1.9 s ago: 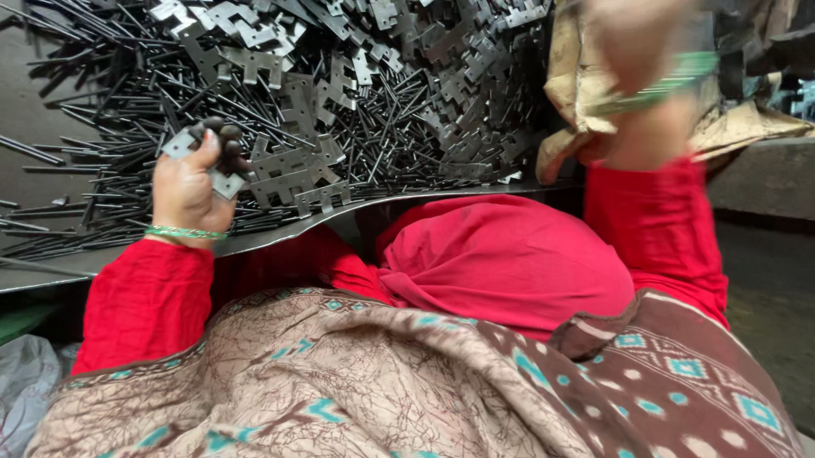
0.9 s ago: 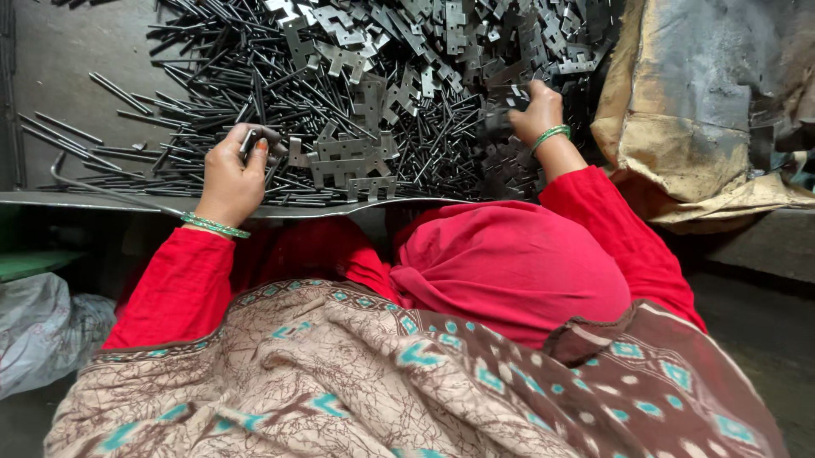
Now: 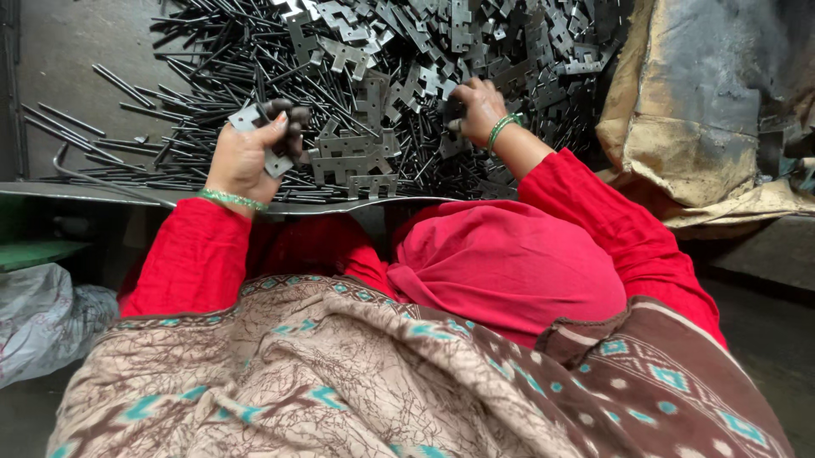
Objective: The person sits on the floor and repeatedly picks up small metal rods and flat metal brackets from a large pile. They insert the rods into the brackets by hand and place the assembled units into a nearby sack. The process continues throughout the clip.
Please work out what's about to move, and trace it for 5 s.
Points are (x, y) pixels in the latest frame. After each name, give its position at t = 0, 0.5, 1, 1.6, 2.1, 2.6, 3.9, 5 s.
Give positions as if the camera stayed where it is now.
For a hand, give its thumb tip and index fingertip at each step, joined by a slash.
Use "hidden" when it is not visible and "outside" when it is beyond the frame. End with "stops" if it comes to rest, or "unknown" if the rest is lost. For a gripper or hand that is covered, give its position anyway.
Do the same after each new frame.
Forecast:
notched metal hinge plate: (261, 140) (348, 111) (716, 22) (716, 80) (716, 80) hidden hidden hidden
dark notched hinge plate: (452, 109) (357, 107) (719, 22) (721, 82) (721, 82) hidden hidden hidden
notched metal hinge plate: hidden hidden (366, 89) (379, 108) (324, 54) (365, 103) (363, 93) (705, 78)
dark notched hinge plate: hidden hidden hidden hidden (478, 126) (468, 120) (414, 56) (709, 80)
left hand: (282, 119)/(287, 110) (333, 74)/(371, 77) (375, 147)/(383, 137) (383, 108)/(382, 90) (335, 89)/(346, 60) (359, 124)/(354, 110) (370, 70)/(373, 51) (364, 146)/(356, 130)
right hand: (453, 125)/(455, 96) (381, 117)/(366, 80) (701, 22)/outside (458, 139)/(434, 119) (479, 127)/(473, 114) (483, 115)/(482, 100) (432, 70)/(424, 41) (483, 76)/(479, 41)

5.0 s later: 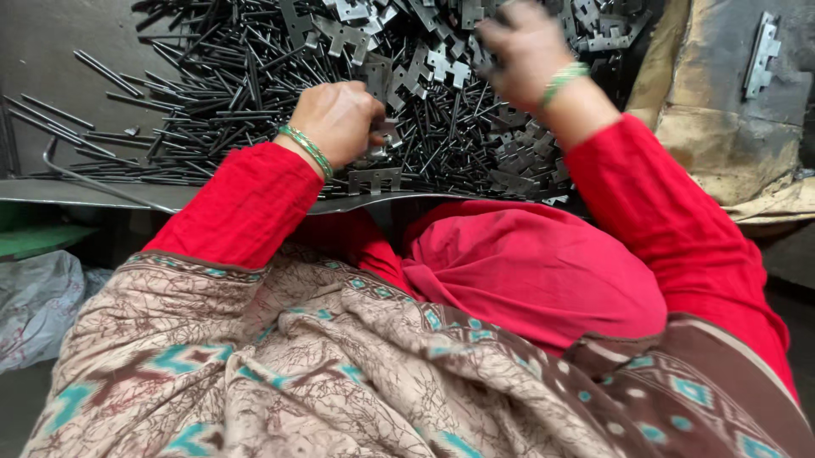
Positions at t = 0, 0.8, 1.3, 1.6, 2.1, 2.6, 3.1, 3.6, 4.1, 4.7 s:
notched metal hinge plate: (382, 134) (316, 71) (261, 70) (329, 93) (414, 41) (754, 33) (753, 56) (753, 56) (753, 56) hidden
dark notched hinge plate: hidden (479, 97) (502, 64) (463, 75) (429, 38) (756, 33) (757, 59) (757, 59) (757, 59) hidden
notched metal hinge plate: hidden hidden hidden hidden hidden (334, 133) (302, 59) (338, 90) (344, 94) (404, 66)
dark notched hinge plate: hidden hidden hidden hidden hidden hidden hidden (476, 110) (483, 141) (414, 68)
left hand: (380, 137)/(371, 121) (340, 94)/(330, 75) (290, 44)/(291, 51) (333, 51)/(354, 57) (391, 54)/(427, 47) (326, 132)/(316, 114) (260, 12)/(291, 23) (326, 95)/(337, 87) (350, 88)/(362, 81) (385, 13)/(410, 15)
right hand: (503, 66)/(500, 29) (479, 100)/(477, 89) (499, 73)/(501, 44) (460, 85)/(448, 68) (460, 71)/(450, 19) (754, 51)/(759, 33) (508, 124)/(501, 102) (487, 115)/(494, 75) (488, 143)/(480, 121) (435, 79)/(424, 34)

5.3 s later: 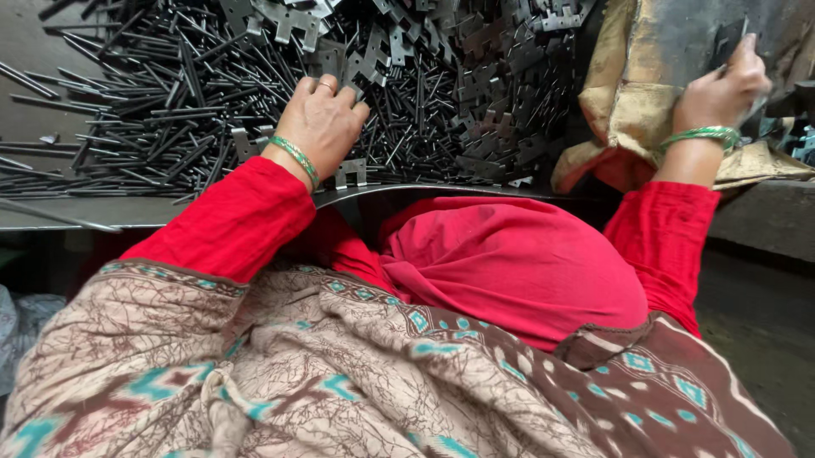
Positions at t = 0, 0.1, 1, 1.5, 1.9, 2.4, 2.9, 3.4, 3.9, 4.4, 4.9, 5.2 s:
notched metal hinge plate: (731, 43) (729, 48) (708, 87) (708, 87) hidden hidden hidden hidden hidden hidden hidden hidden
dark notched hinge plate: (735, 45) (734, 49) (726, 95) (726, 95) hidden hidden hidden hidden hidden hidden hidden hidden
notched metal hinge plate: (329, 61) (329, 61) (276, 66) (272, 101) (230, 66) (360, 116) (646, 15) (715, 55) hidden hidden hidden hidden
dark notched hinge plate: hidden hidden (469, 157) (430, 101) (461, 94) (371, 117) (650, 19) (720, 59) hidden hidden hidden hidden
notched metal hinge plate: hidden hidden hidden hidden hidden hidden hidden (356, 85) (254, 35) (329, 89) (364, 76) (466, 38)
dark notched hinge plate: hidden hidden hidden hidden hidden hidden hidden hidden (402, 111) (456, 69) (374, 70) (471, 42)
left hand: (349, 122)/(352, 116) (349, 121)/(353, 113) (295, 86)/(270, 72) (286, 107)/(274, 90) (243, 26)/(250, 36) (333, 70)/(374, 76) (340, 106)/(335, 57) (357, 97)/(358, 69) outside (312, 103)/(330, 97) (350, 43)/(361, 46) (392, 95)/(370, 66)
right hand: (733, 60)/(761, 21) (680, 65)/(704, 22) (485, 172)/(483, 150) (438, 98)/(435, 83) (474, 75)/(471, 56) (415, 135)/(364, 124) (642, 25)/outside (502, 73)/(502, 33) (420, 123)/(415, 90) (482, 62)/(475, 62) (399, 94)/(390, 42) (489, 58)/(488, 22)

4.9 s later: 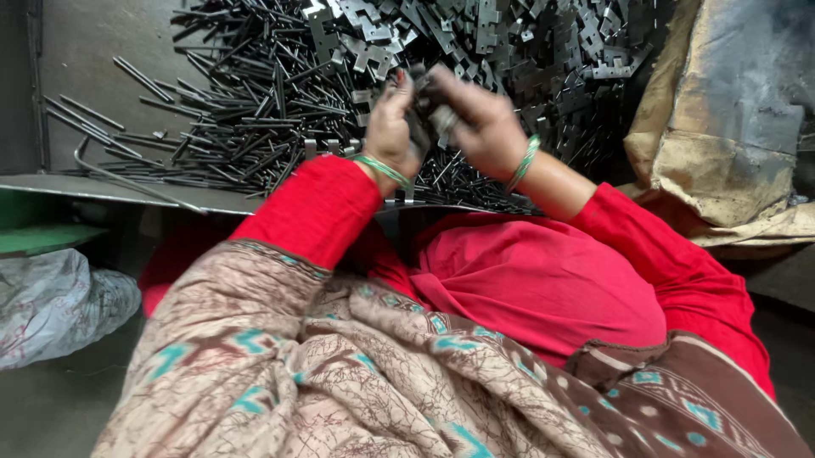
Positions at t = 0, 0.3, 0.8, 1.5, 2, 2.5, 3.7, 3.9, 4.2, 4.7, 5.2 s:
notched metal hinge plate: (418, 102) (514, 70) (609, 81) (753, 99) (753, 99) (753, 99) hidden hidden hidden hidden hidden
dark notched hinge plate: (428, 97) (517, 73) (613, 85) (759, 102) (759, 102) (759, 102) hidden hidden hidden hidden hidden
notched metal hinge plate: hidden hidden hidden (342, 65) (365, 132) (366, 135) (479, 69) (688, 50) (762, 79) (752, 90) (752, 90)
dark notched hinge plate: hidden hidden hidden hidden hidden (525, 96) (484, 73) (691, 52) (766, 81) (758, 93) (758, 93)
notched metal hinge plate: hidden hidden hidden hidden hidden hidden hidden hidden hidden (316, 57) (375, 123)
left hand: (404, 72)/(413, 75) (438, 119)/(419, 92) (384, 150)/(379, 96) (335, 74)/(343, 22) (355, 117)/(363, 111) (358, 126)/(366, 122) (454, 114)/(463, 85) (375, 126)/(384, 122) (379, 139)/(381, 129) (348, 44)/(353, 46) (362, 121)/(371, 113)
right hand: (446, 118)/(441, 72) (533, 88)/(534, 55) (677, 81)/(671, 54) (461, 152)/(449, 120) (480, 124)/(476, 113) (540, 78)/(541, 65) (511, 79)/(498, 41) (693, 55)/(704, 28) (767, 80)/(791, 45) (460, 142)/(436, 106) (500, 102)/(501, 85)

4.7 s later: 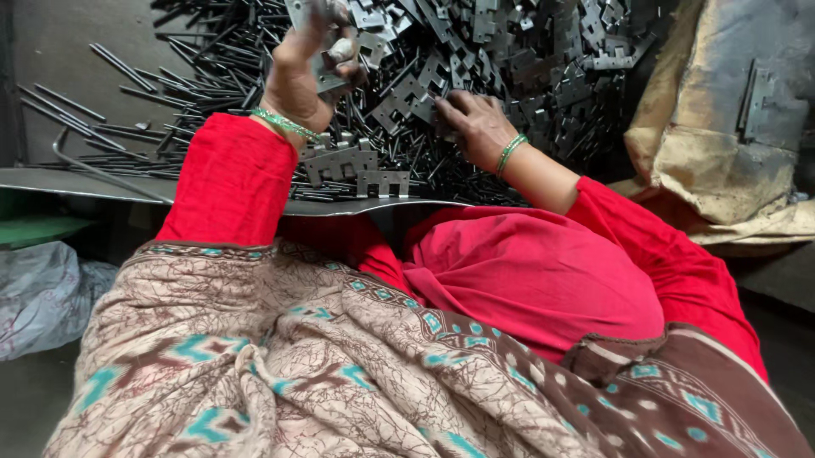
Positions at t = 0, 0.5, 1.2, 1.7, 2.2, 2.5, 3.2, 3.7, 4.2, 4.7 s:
notched metal hinge plate: (316, 45) (375, 116) (440, 48) (627, 76) (789, 101) (789, 101) (789, 101) hidden hidden hidden
dark notched hinge plate: hidden (507, 89) (448, 48) (631, 77) (797, 103) (797, 103) (797, 103) hidden hidden hidden
notched metal hinge plate: hidden hidden hidden (361, 39) (374, 39) (349, 37) (415, 99) (415, 109) (582, 92) (752, 75)
dark notched hinge plate: hidden hidden hidden hidden hidden (493, 106) (509, 109) (422, 111) (608, 99) (771, 88)
left hand: (348, 33)/(353, 35) (360, 113)/(370, 105) (422, 40)/(449, 30) (395, 119)/(403, 83) (387, 54)/(392, 29) (353, 35)/(354, 3) (396, 103)/(403, 94) (404, 66)/(429, 75) (356, 146)/(359, 137) (388, 130)/(387, 123)
right hand: (460, 137)/(436, 99) (501, 97)/(502, 80) (462, 78)/(459, 21) outside (517, 97)/(506, 70) (490, 114)/(483, 96) (517, 87)/(498, 77) (429, 116)/(422, 68) unknown

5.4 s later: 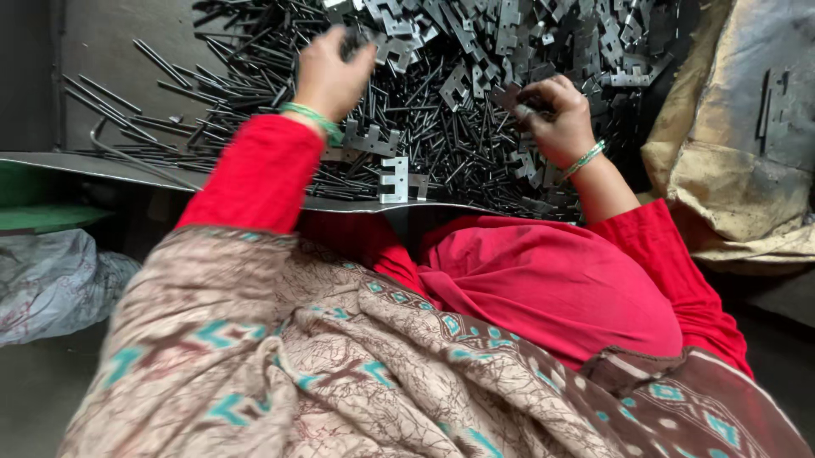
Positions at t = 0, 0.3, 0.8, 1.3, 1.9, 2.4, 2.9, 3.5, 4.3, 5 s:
notched metal hinge plate: (354, 45) (382, 65) (429, 99) (746, 56) (799, 101) hidden hidden hidden hidden hidden
dark notched hinge plate: (514, 102) (505, 127) (458, 80) (752, 57) (813, 107) hidden hidden hidden hidden hidden
notched metal hinge plate: hidden hidden hidden (395, 136) (394, 136) (329, 57) (392, 107) (376, 120) (413, 98) (797, 56)
dark notched hinge plate: hidden hidden hidden hidden hidden (536, 78) (507, 117) (521, 97) (426, 89) (801, 59)
shiny notched hinge plate: (395, 179) (395, 179) (395, 179) (395, 179) (395, 179) (395, 179) (427, 134) (446, 176) stops
left hand: (374, 60)/(365, 45) (373, 106)/(366, 99) (415, 64)/(440, 69) (368, 146)/(402, 116) (386, 135)/(389, 121) (346, 79)/(353, 42) (394, 116)/(399, 109) (382, 131)/(385, 116) (377, 51)/(422, 58) (344, 146)/(338, 127)
right hand: (518, 113)/(521, 98) (514, 124)/(519, 102) (474, 91)/(473, 34) (744, 58)/(764, 46) (525, 90)/(521, 57) (534, 89)/(539, 76) (520, 117)/(522, 100) (523, 112)/(524, 89) (447, 121)/(436, 76) (731, 64)/(750, 37)

